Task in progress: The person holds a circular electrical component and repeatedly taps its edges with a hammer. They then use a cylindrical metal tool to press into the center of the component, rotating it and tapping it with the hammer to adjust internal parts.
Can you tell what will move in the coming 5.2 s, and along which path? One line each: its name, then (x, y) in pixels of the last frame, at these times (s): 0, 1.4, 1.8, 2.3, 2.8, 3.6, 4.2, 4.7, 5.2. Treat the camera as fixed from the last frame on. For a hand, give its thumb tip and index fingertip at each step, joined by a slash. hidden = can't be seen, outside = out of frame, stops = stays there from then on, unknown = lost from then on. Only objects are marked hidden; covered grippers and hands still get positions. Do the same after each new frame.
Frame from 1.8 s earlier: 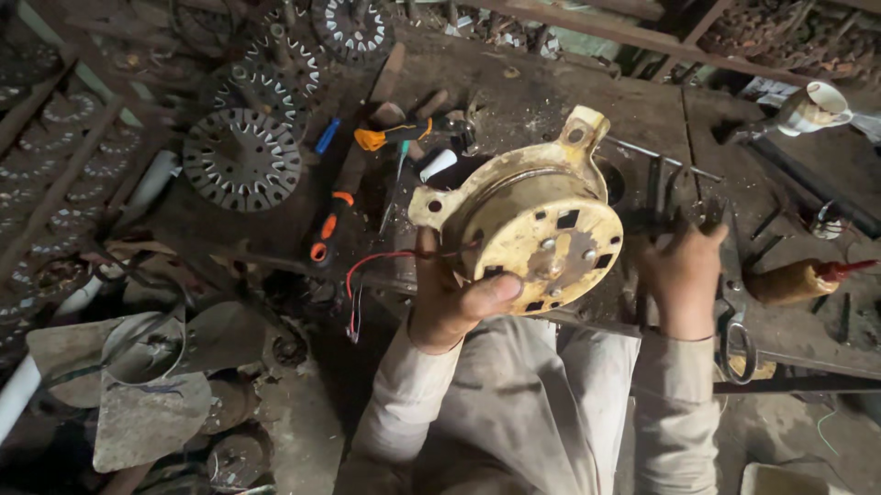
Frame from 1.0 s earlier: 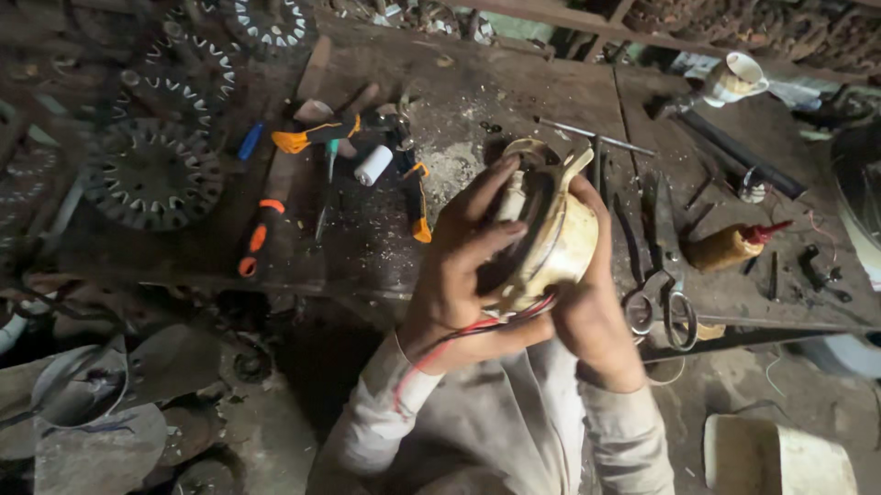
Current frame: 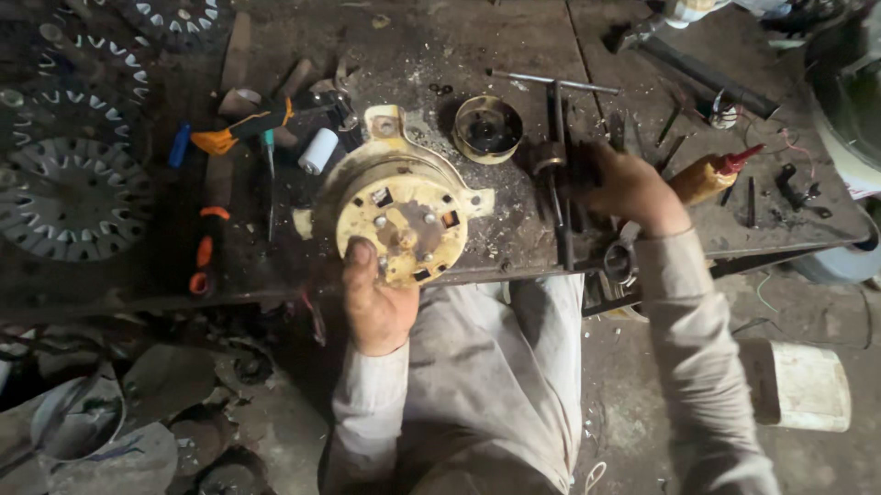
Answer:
cream round motor housing with red wires: (396, 209) (400, 242) (358, 209) (374, 202) (360, 222) (392, 243) (403, 288) (366, 277) (367, 256)
dark steel pliers: (606, 158) (538, 259) (646, 225) (643, 249) (460, 227) (541, 363) (561, 267) (466, 286) (515, 196)
left hand: (357, 253)/(373, 206) (361, 279)/(381, 235) (333, 245)/(337, 188) (371, 245)/(352, 192) (369, 256)/(337, 211) (351, 263)/(367, 237) (430, 331)/(359, 262) (406, 311)/(340, 244) (365, 297)/(337, 239)
right hand: (565, 194)/(584, 145) (528, 330)/(546, 294) (502, 294)/(518, 245) (542, 279)/(584, 242) (471, 302)/(488, 273) (463, 313)/(480, 303) (542, 315)/(558, 315) (471, 337)/(483, 323) (504, 258)/(523, 245)

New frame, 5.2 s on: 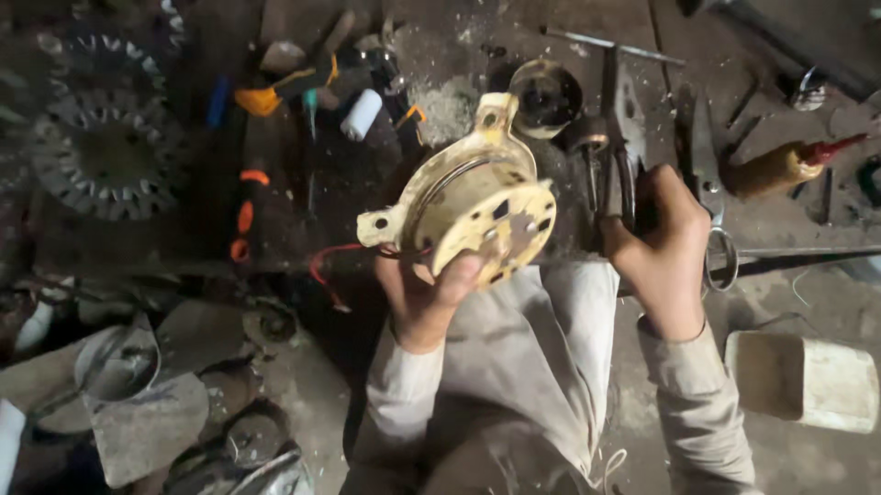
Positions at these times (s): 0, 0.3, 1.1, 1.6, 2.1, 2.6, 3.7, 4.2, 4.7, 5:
cream round motor housing with red wires: (475, 213) (463, 217) (534, 250) (554, 264) (556, 262) (550, 256) (564, 247) (579, 261) (591, 261) (598, 263)
dark steel pliers: (626, 154) (626, 164) (639, 169) stops
left hand: (475, 261)/(437, 191) (426, 246)/(437, 194) (464, 298)/(467, 191) (509, 320)/(505, 203) (493, 307)/(492, 220) (459, 279)/(502, 233) (532, 308)/(542, 202) (541, 320)/(527, 245) (556, 323)/(539, 238) (566, 328)/(556, 233)
right hand: (614, 226)/(641, 212) (623, 185)/(644, 170) (503, 315)/(623, 207) (508, 325)/(648, 235) (509, 321)/(652, 237) (518, 314)/(651, 233) (526, 293)/(632, 223) (546, 306)/(684, 232) (559, 309)/(693, 233) (566, 310)/(703, 232)

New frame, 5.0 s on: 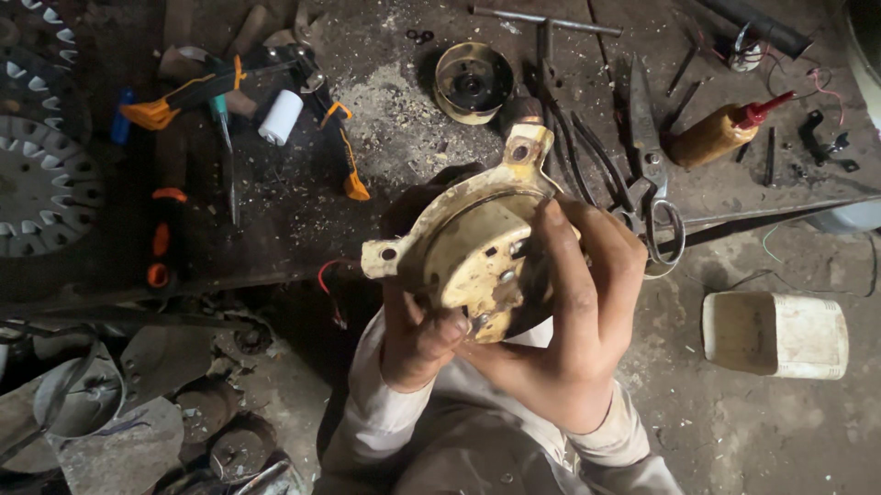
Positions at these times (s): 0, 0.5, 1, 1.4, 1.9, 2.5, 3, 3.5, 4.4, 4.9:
cream round motor housing with red wires: (482, 252) (483, 254) (479, 260) (488, 287) (480, 294) (470, 298) (470, 286) (455, 333) (382, 415) (395, 382)
left hand: (459, 324)/(454, 221) (456, 311)/(449, 227) (468, 319)/(457, 222) (474, 365)/(436, 207) (477, 375)/(435, 225) (449, 370)/(443, 241) (437, 363)/(473, 236) (266, 360)/(285, 258) (386, 442)/(370, 385) (358, 382)/(373, 335)
right hand: (450, 306)/(558, 212) (445, 309)/(558, 213) (446, 309)/(548, 226) (455, 347)/(572, 274) (446, 350)/(567, 278) (447, 387)/(568, 249) (514, 344)/(523, 223) (479, 380)/(492, 275) (403, 455)/(408, 391) (411, 368)/(408, 343)

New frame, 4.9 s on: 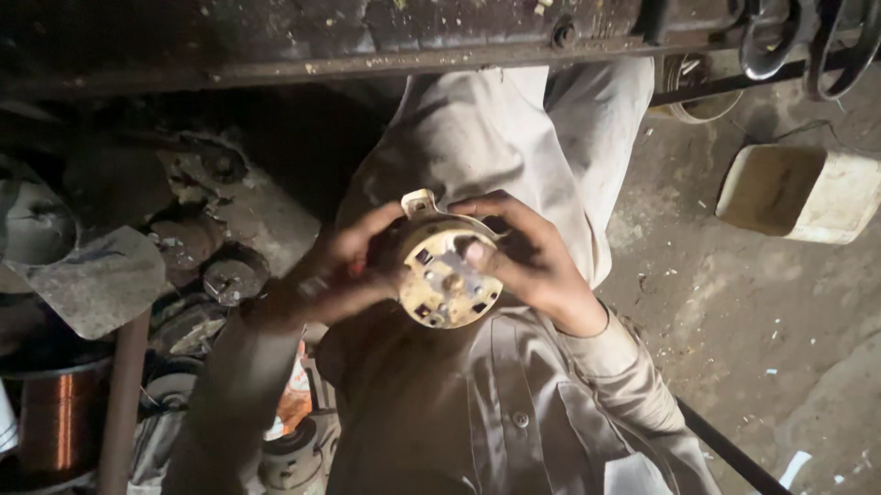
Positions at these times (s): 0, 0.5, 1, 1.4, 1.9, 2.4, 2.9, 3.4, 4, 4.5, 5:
cream round motor housing with red wires: (447, 268) (527, 211) (627, 243) (702, 284) (711, 304) (720, 304) (733, 315) outside hidden hidden hidden
left hand: (397, 267)/(409, 198) (462, 255)/(486, 205) (475, 196)/(578, 155) (555, 218)/(580, 143) (593, 231)/(677, 194) (598, 221)/(682, 190) (644, 251)/(718, 206) outside outside unknown
right hand: (474, 256)/(465, 216) (608, 189)/(573, 161) (607, 409)/(788, 210) (657, 400)/(873, 274) (649, 400)/(868, 293) (668, 397)/(880, 300) (658, 383)/(875, 306) (746, 321)/outside unknown

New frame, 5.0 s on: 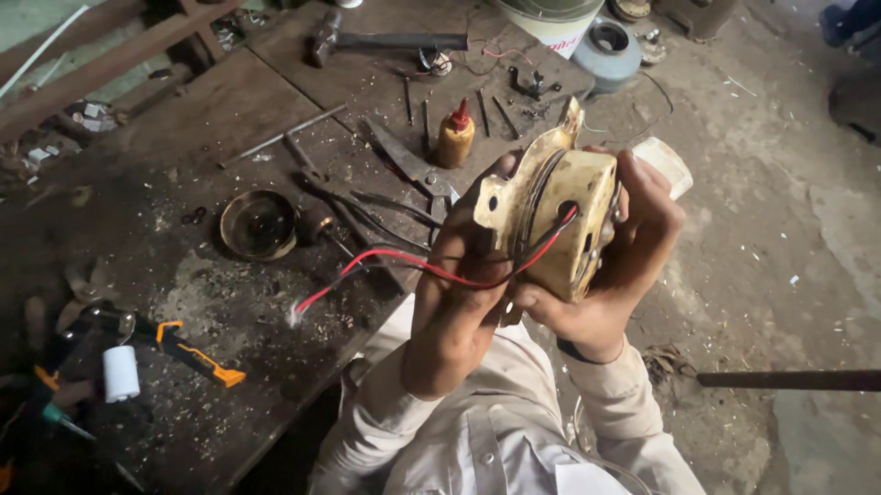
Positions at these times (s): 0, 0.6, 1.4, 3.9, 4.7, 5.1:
cream round motor housing with red wires: (553, 217) (599, 228) (546, 239) (236, 285) (285, 284) (339, 275)
steel hammer with dark handle: (385, 41) (385, 41) (385, 41) (383, 79) (447, 235) (525, 240)
left hand: (499, 271)/(502, 176) (561, 286)/(556, 200) (580, 316)/(509, 213) (170, 346)/(184, 290) (262, 345)/(243, 282) (340, 334)/(283, 276)
right hand: (520, 291)/(634, 178) (546, 286)/(675, 191) (663, 272)/(645, 187) outside (354, 303)/(358, 234) (414, 286)/(404, 232)

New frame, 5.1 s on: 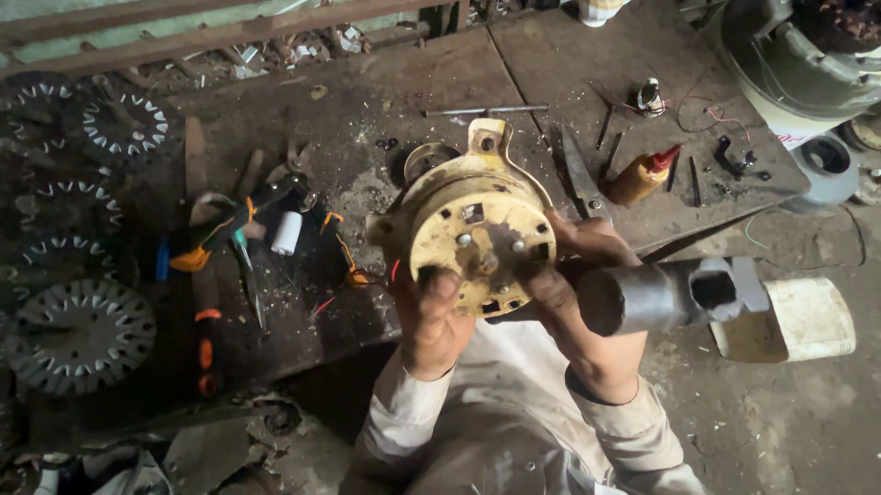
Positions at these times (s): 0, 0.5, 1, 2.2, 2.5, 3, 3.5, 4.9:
cream round motor housing with red wires: (475, 237) (514, 262) (509, 239) (533, 229) (533, 227) (541, 226) (529, 219) (535, 225)
steel hammer with dark handle: (661, 296) (734, 365) (786, 328) (748, 270) (744, 255) (760, 280) (778, 263) (732, 347)
left hand: (449, 286)/(425, 216) (495, 306)/(450, 219) (457, 254)/(469, 204) (517, 256)/(493, 183) (523, 263)/(495, 191) (527, 261)/(493, 184) (534, 245)/(493, 166) (562, 276)/(519, 185)
right hand: (537, 279)/(553, 228) (579, 318)/(607, 251) (673, 321)/(716, 281) (692, 297)/(690, 283) (707, 290)/(715, 257) (705, 315)/(743, 273) (723, 284)/(743, 246) (628, 299)/(662, 247)

